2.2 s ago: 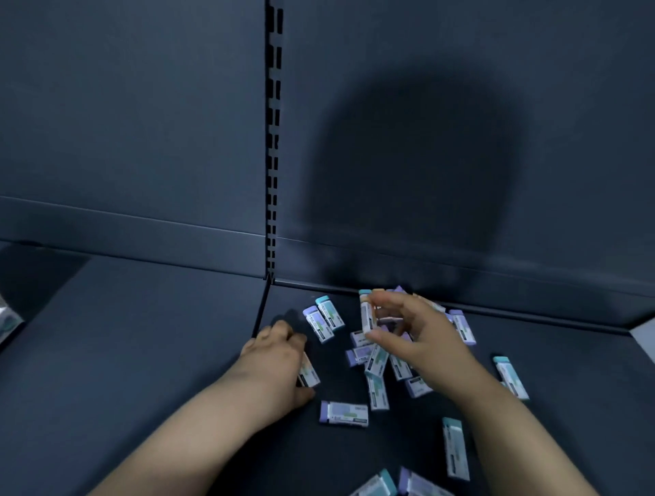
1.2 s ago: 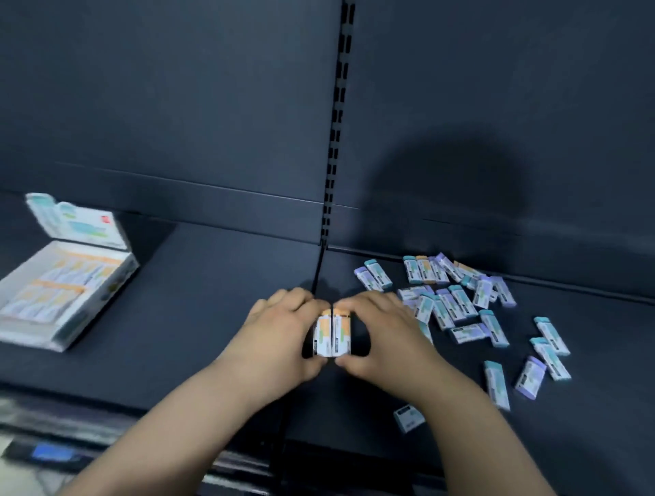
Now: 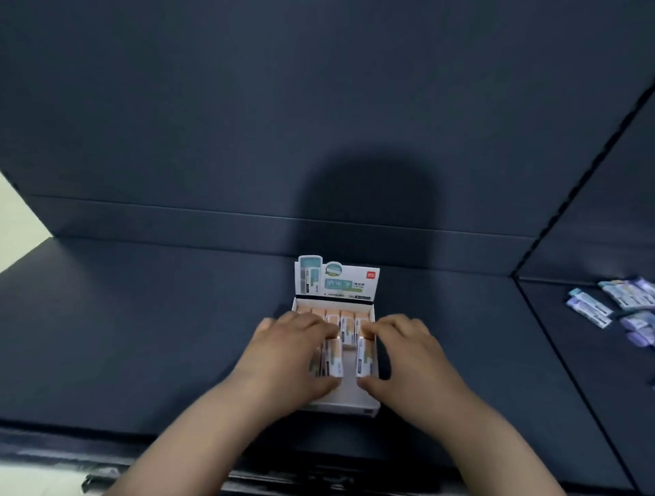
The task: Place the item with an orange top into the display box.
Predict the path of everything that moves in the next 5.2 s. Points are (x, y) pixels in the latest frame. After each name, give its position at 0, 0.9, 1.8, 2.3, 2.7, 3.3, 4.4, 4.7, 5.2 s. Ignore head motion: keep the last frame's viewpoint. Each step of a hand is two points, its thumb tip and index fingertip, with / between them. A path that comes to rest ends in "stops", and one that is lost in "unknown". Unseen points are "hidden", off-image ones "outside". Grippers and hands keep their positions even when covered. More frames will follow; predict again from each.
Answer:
orange-topped eraser: (335, 357) (346, 370) stops
orange-topped eraser: (364, 356) (361, 369) stops
orange-topped eraser: (625, 294) (625, 294) (625, 294) (625, 294) (625, 294) hidden outside (586, 357) (540, 390)
orange-topped eraser: outside outside outside outside outside outside outside (617, 364) (576, 390)
left hand: (346, 371)/(349, 314) (349, 382)/(361, 328) (606, 407)/(594, 338) outside outside (635, 302)/(638, 280) outside/(649, 269) (590, 353)/(574, 330) (538, 387)/(538, 364)
right hand: (352, 369)/(353, 314) (353, 373)/(347, 336) (596, 409)/(596, 347) outside outside outside outside (622, 370)/(604, 346) (567, 389)/(551, 369)

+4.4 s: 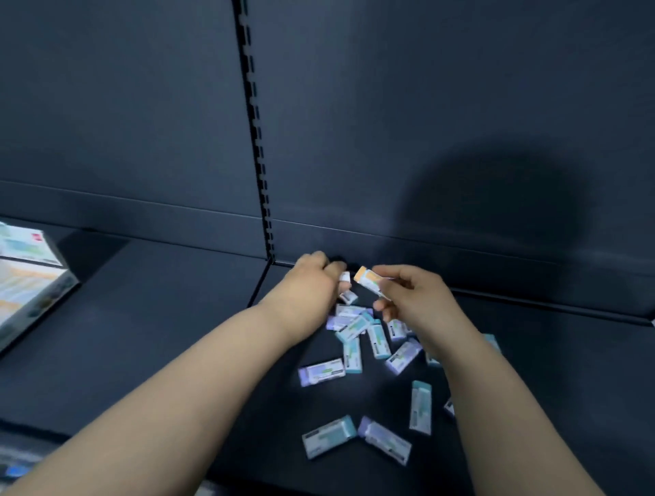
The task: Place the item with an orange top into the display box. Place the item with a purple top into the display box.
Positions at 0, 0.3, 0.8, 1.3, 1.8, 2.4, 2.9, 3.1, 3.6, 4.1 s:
orange-topped eraser: (344, 278) (217, 331) (153, 357) outside outside outside outside outside outside outside
orange-topped eraser: (372, 282) (244, 340) (188, 362) (3, 311) outside outside stops
left hand: (349, 277)/(346, 254) (216, 327)/(232, 306) (149, 355)/(175, 335) outside outside outside outside outside (60, 321)/(96, 275) (253, 385)/(269, 326)
right hand: (379, 283)/(368, 273) (244, 347)/(250, 324) (180, 360)/(189, 341) (1, 319)/(6, 298) outside outside outside outside (72, 342)/(110, 297) (310, 393)/(340, 351)

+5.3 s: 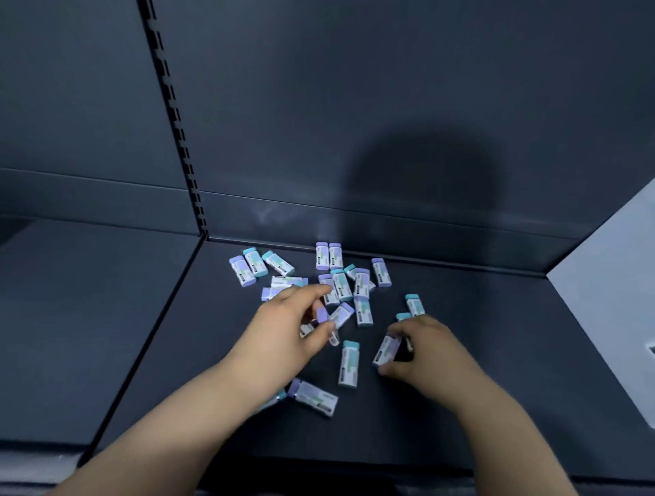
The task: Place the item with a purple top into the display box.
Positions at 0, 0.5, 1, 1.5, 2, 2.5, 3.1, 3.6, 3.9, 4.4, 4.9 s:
purple-topped eraser: (326, 324) (322, 354) (317, 360) (316, 361) (324, 360) (150, 335) outside outside outside outside outside
purple-topped eraser: (387, 350) (397, 343) (388, 360) (378, 366) (377, 368) (164, 330) outside outside outside outside outside
left hand: (330, 321)/(335, 283) (336, 325)/(334, 314) (320, 375)/(337, 335) (316, 373)/(335, 327) (325, 371)/(340, 311) (156, 352)/(185, 298) outside outside outside outside outside
right hand: (376, 365)/(383, 326) (391, 365)/(393, 314) (372, 372)/(364, 326) (366, 389)/(362, 346) (360, 383)/(359, 334) (175, 356)/(170, 293) outside outside outside outside outside

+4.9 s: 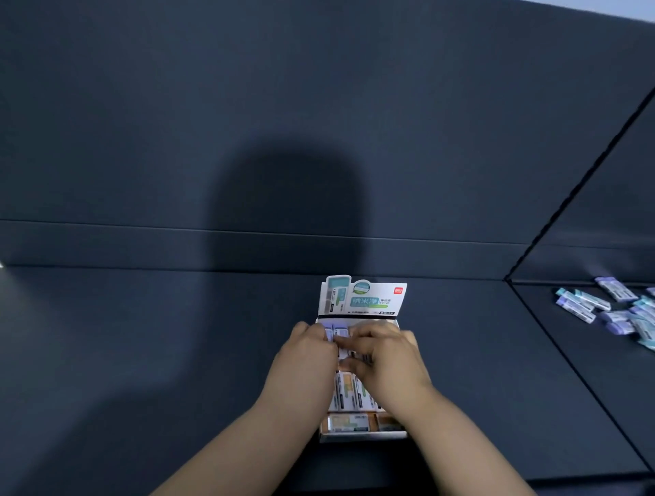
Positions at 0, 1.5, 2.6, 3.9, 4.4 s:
purple-topped eraser: outside outside outside (635, 373) (627, 379)
left hand: (321, 350)/(333, 344) (640, 389)/(626, 332) outside outside/(627, 338) outside/(620, 340)
right hand: (336, 358)/(331, 332) (641, 414)/(619, 367) outside outside/(648, 341) outside/(630, 339)

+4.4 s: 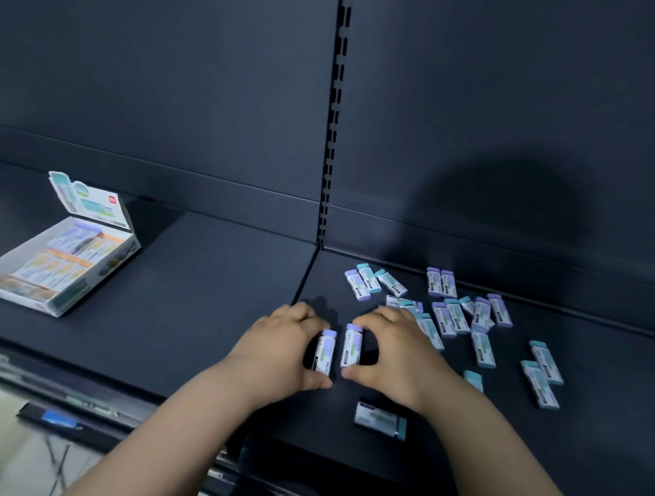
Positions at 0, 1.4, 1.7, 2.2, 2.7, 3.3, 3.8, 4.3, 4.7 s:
purple-topped eraser: (324, 352) (65, 237) (82, 235) (87, 238) (92, 241) stops
purple-topped eraser: (351, 346) (98, 246) (114, 246) (110, 245) stops
purple-topped eraser: (357, 284) (357, 284) (357, 284) (357, 284) (357, 284) (357, 284) (357, 284) (359, 287) (332, 293)
purple-topped eraser: (388, 314) (388, 314) (388, 314) (388, 314) (388, 314) (388, 314) (389, 287) (356, 347) (354, 351)
left hand: (337, 376)/(339, 312) (75, 249)/(98, 210) (76, 248)/(97, 236) (56, 256)/(77, 244) (185, 358)/(204, 312) (255, 353)/(267, 311) (321, 295)/(326, 254) (361, 299)/(362, 260) (336, 315)/(343, 255)
right hand: (338, 365)/(345, 311) (72, 252)/(93, 227) (84, 272)/(97, 250) (60, 245)/(96, 231) (218, 365)/(255, 336) (385, 338)/(388, 315) (388, 302)/(397, 298) (400, 321)/(390, 314) (357, 349)/(340, 321)

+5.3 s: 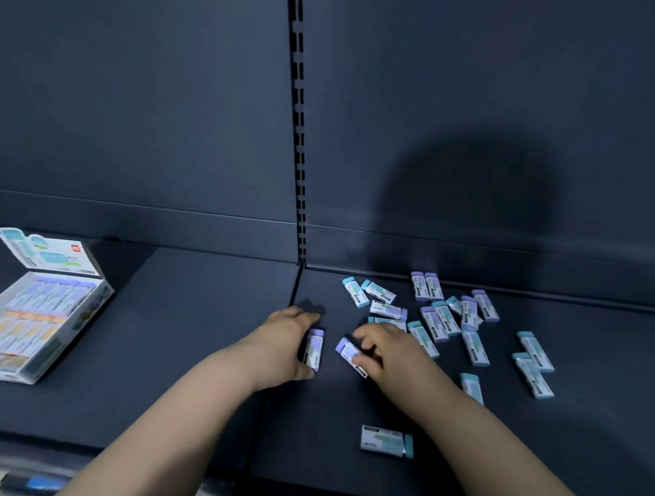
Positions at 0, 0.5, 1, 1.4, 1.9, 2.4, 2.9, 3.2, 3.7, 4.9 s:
purple-topped eraser: (313, 350) (322, 353) (336, 361) (335, 364) (172, 340) outside outside outside outside outside
purple-topped eraser: (352, 357) (366, 353) (361, 366) (362, 368) (198, 345) (17, 346) (9, 296) (21, 296) (31, 293) outside
left hand: (318, 370)/(320, 305) (331, 375)/(327, 317) (343, 381)/(337, 318) (342, 386)/(337, 335) (203, 362)/(217, 300) (31, 344)/(47, 284) outside/(2, 284) outside/(23, 294) outside/(21, 302) (231, 437)/(247, 360)
right hand: (350, 349)/(349, 328) (365, 342)/(362, 333) (369, 351)/(366, 336) (365, 382)/(335, 332) (210, 362)/(210, 314) (55, 367)/(70, 314) (42, 313)/(70, 268) (61, 308)/(77, 282) (84, 314)/(92, 280) (262, 471)/(308, 404)

